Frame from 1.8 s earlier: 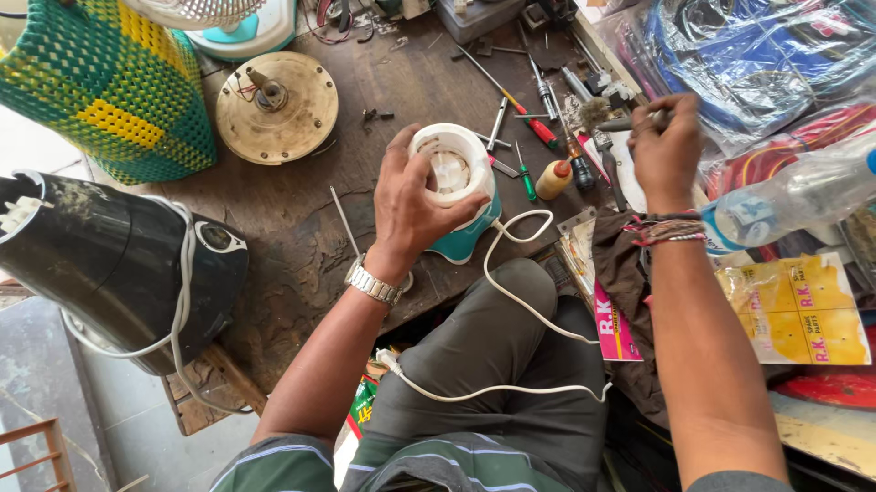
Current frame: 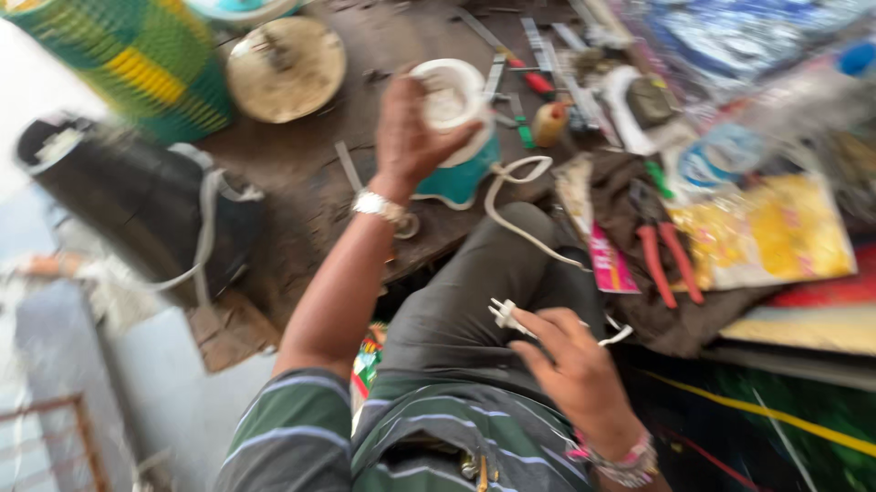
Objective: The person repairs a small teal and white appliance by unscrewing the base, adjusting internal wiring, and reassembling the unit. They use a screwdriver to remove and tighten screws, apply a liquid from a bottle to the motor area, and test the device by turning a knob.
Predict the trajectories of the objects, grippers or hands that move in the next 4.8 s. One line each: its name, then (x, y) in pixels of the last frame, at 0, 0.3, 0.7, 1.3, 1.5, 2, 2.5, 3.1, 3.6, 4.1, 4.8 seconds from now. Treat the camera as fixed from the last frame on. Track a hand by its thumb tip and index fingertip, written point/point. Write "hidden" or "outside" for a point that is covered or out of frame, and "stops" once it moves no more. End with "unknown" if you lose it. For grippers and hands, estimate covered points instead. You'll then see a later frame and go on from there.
teal and white mixer base: (453, 134) (477, 128) (471, 122) (460, 113) (460, 113) (446, 125) (452, 128) (452, 129) (453, 124) (460, 113) (456, 130)
white power cord with plug: (568, 262) (820, 437) outside (589, 253) stops
left hand: (474, 125)/(422, 81) (491, 97)/(446, 43) unknown
right hand: (521, 348)/(520, 316) outside outside outside (763, 318)/(807, 315) (432, 185)/(506, 114) (440, 178)/(505, 97) (440, 179)/(507, 99) (442, 178)/(509, 97) (453, 165)/(511, 97) (444, 179)/(508, 98)

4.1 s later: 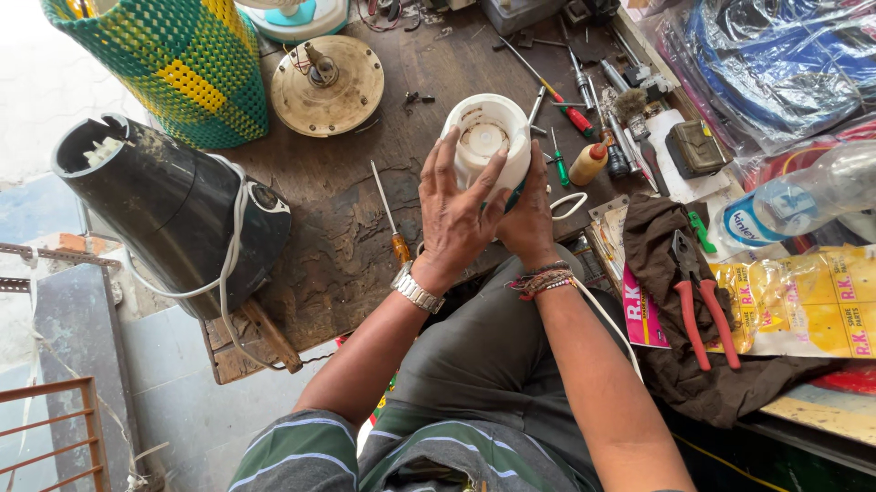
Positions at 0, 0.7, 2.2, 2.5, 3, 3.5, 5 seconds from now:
left hand: (503, 194)/(497, 155) (421, 196)/(425, 207) (427, 205)/(434, 217) (426, 206)/(434, 216) (434, 210)/(435, 220) (436, 212)/(431, 219) (432, 217)/(421, 216)
right hand: (477, 202)/(540, 141) (466, 216)/(538, 142) stops

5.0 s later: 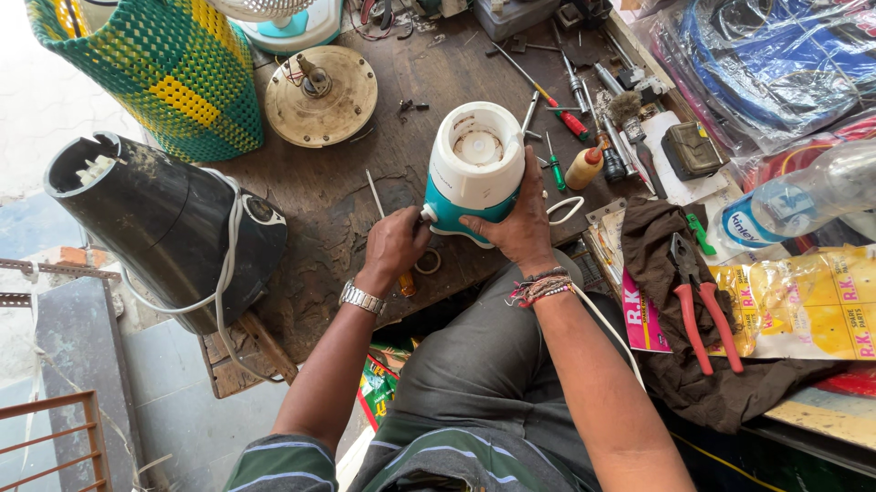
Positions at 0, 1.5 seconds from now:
left hand: (428, 224)/(418, 223) (416, 208)/(430, 225)

